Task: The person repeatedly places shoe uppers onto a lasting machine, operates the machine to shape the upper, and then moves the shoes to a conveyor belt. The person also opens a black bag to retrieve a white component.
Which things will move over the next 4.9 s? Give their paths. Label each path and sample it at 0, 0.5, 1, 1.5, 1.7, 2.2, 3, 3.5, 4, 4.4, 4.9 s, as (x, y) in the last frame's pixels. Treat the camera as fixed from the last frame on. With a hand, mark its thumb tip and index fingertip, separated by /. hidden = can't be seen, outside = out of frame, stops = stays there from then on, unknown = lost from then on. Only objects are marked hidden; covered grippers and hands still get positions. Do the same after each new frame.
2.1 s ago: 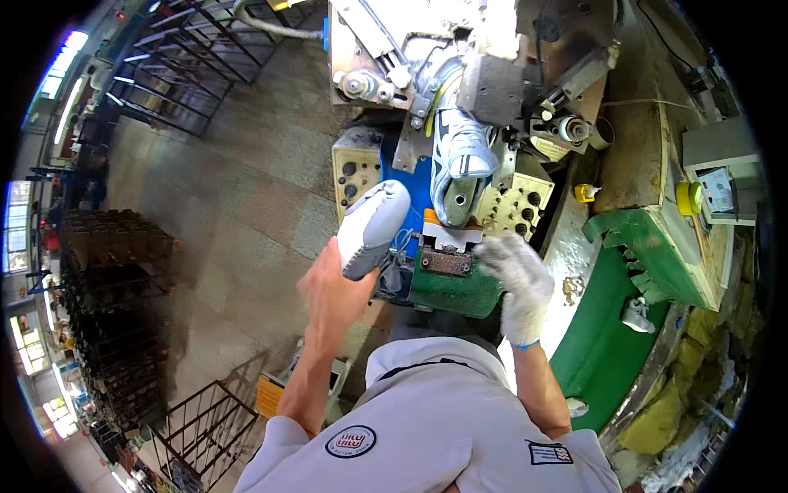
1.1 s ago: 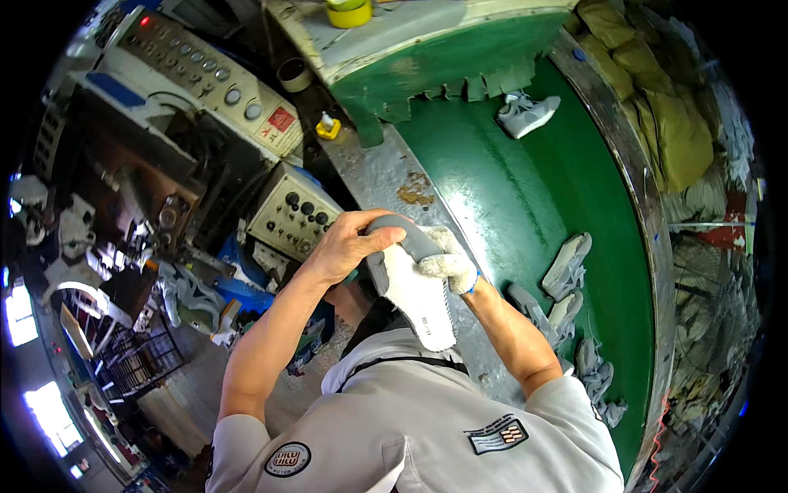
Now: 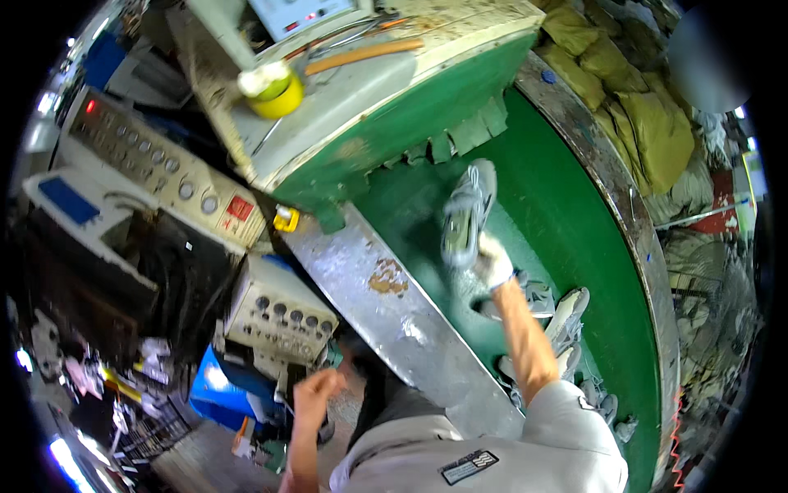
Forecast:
grey sneaker upper on a last: (182, 410) (182, 410) (182, 410) hidden hidden hidden (269, 396) (212, 448) (497, 303) (528, 330) (528, 330)
grey sneaker upper on a last: (468, 216) (210, 425) (157, 422) (156, 415) (155, 414) (161, 412) (168, 422) (168, 422) (179, 397) (176, 411) hidden
grey sneaker upper on a last: hidden hidden hidden hidden hidden hidden hidden hidden (484, 154) (479, 152) (470, 190)
left hand: (331, 378)/(335, 373) (215, 384)/(219, 375) (175, 405)/(169, 395) (181, 395)/(191, 382) (181, 395)/(191, 383) (188, 391)/(195, 377) (281, 412)/(270, 413) (221, 482)/(195, 472) (198, 402)/(187, 399) (193, 413)/(181, 408) (230, 458)/(233, 459)
right hand: (483, 231)/(468, 219) (243, 383)/(238, 372) (175, 382)/(178, 370) (174, 383)/(176, 370) (176, 381)/(180, 373) (181, 371)/(194, 375) (258, 373)/(266, 348) (197, 450)/(195, 426) (464, 264)/(480, 264) (475, 166)/(493, 171) (478, 198)/(472, 186)

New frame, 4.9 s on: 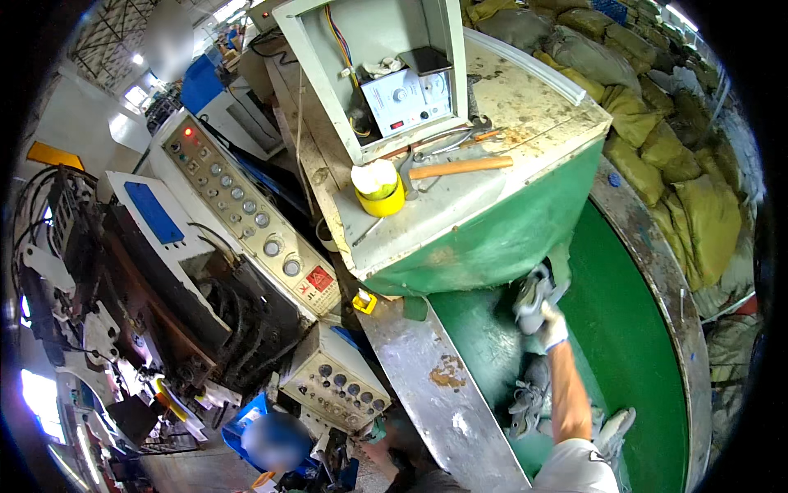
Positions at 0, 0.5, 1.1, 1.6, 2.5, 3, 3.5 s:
grey sneaker upper on a last: (536, 299) (311, 452) (206, 437) (205, 428) (212, 427) (220, 433) (220, 433)
left hand: (241, 490)/(243, 491) (269, 420)/(277, 403) (204, 421)/(202, 412) (212, 424)/(226, 416) (214, 424)/(232, 420) (289, 466)/(290, 465) (304, 460)/(304, 458)
right hand: (541, 306)/(536, 293) (347, 436)/(338, 421) (220, 420)/(225, 403) (220, 415)/(219, 403) (229, 415)/(227, 406) (303, 410)/(297, 399) (304, 442)/(317, 423)

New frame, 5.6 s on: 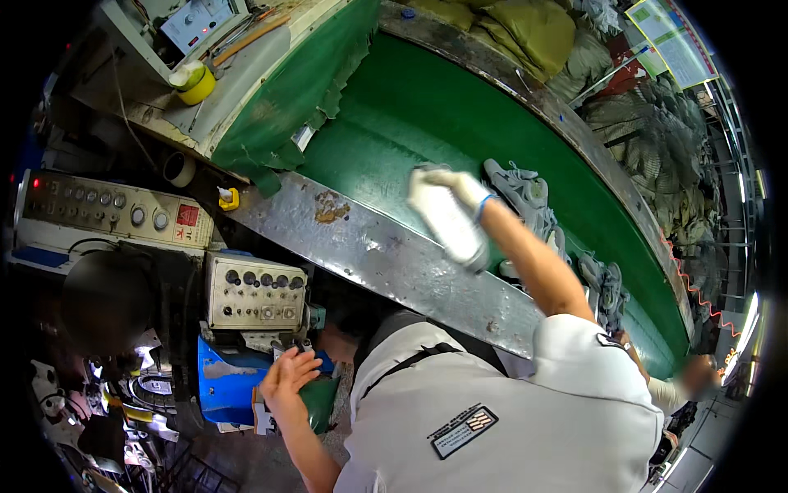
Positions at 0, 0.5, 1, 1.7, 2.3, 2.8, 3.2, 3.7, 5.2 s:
grey sneaker upper on a last: (449, 219) (433, 237) hidden hidden hidden hidden hidden hidden hidden
white earbud: hidden hidden hidden hidden hidden (107, 477) (121, 406) (128, 374) hidden
left hand: (294, 353)/(305, 345) (318, 405)/(318, 389) outside outside outside (106, 475)/(108, 473) (118, 404)/(122, 404) (128, 374)/(129, 372) (134, 376)/(132, 372)
right hand: (425, 182)/(416, 200) (312, 292)/(318, 258) (262, 397)/(254, 375) (230, 474)/(217, 469) (170, 469)/(164, 463) (128, 396)/(125, 386) (130, 378)/(127, 370) (121, 366)/(123, 360) (132, 364)/(132, 361)

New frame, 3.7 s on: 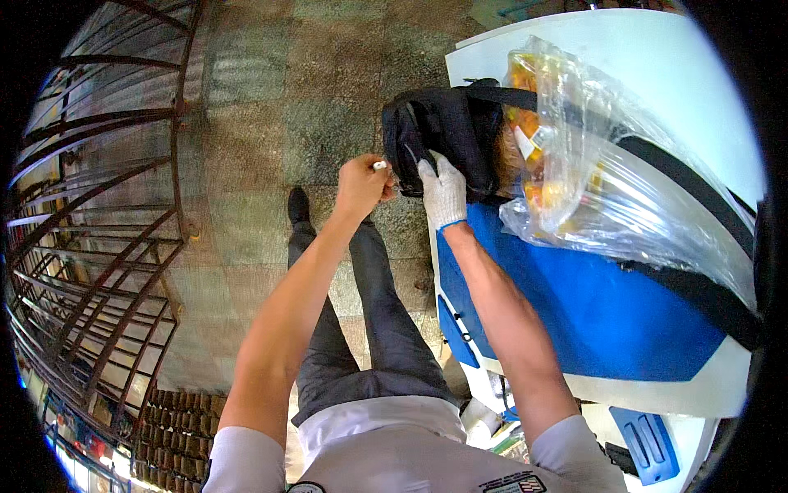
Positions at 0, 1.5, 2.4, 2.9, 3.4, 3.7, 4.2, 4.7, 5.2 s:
black shoulder bag: (441, 139) (443, 138) (440, 140) (444, 147) (453, 154) (450, 155) (451, 151) (436, 142) (437, 147)
left hand: (386, 170)/(388, 167) (369, 174)/(376, 163) (377, 195)/(378, 184) (390, 212)/(390, 199) (384, 208)/(383, 195) (386, 215)/(386, 203) (392, 214)/(392, 201) (382, 192)/(388, 169) (375, 191)/(381, 178)
right hand: (420, 163)/(425, 153) (394, 154)/(397, 147) (390, 168)/(395, 166) (409, 188)/(413, 187) (412, 186)/(420, 177) (407, 195)/(413, 190) (416, 185)/(418, 186) (433, 172)/(449, 150) (411, 177)/(409, 169)

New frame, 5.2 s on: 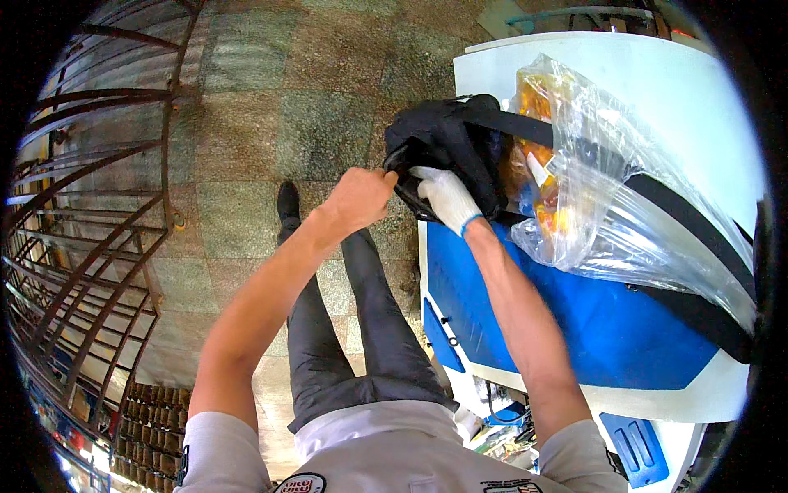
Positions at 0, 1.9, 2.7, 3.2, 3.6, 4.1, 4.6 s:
white earbud: hidden (405, 206) outside hidden outside outside outside
white earbud case with bunch of keys: hidden (458, 241) outside outside outside outside outside
left hand: (380, 196)/(387, 182) (417, 202)/(425, 209) outside unknown
right hand: (416, 184)/(414, 175) (502, 268)/(477, 252) outside/(414, 458) outside outside outside outside

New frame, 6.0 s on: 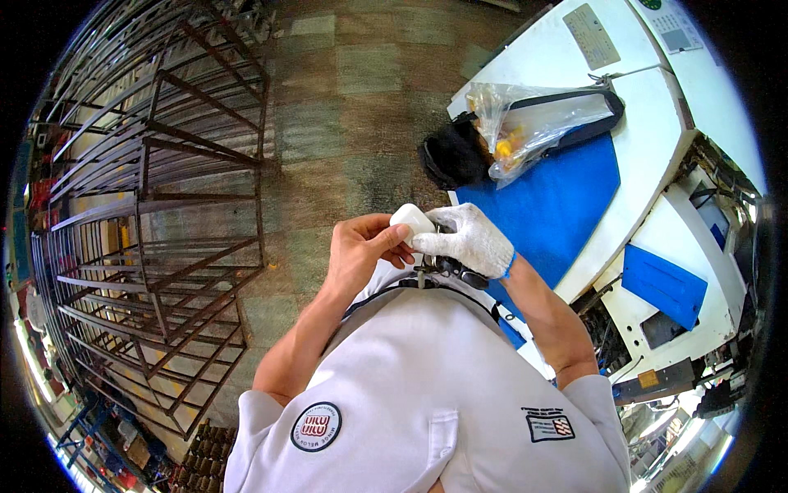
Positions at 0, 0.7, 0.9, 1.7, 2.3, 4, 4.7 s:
white earbud case with bunch of keys: (415, 229) (475, 152) (459, 144) hidden hidden hidden hidden
left hand: (405, 224)/(409, 227) (433, 184)/(436, 169) (425, 183)/(425, 180) (401, 228)/(397, 230) (396, 265)/(390, 268) (604, 400)/(605, 397) (615, 386)/(618, 379)
right hand: (417, 239)/(419, 236) (471, 156)/(475, 158) (453, 147)/(460, 144) (472, 301)/(473, 298) (394, 389)/(392, 387) (502, 434)/(500, 434) (593, 384)/(591, 385)

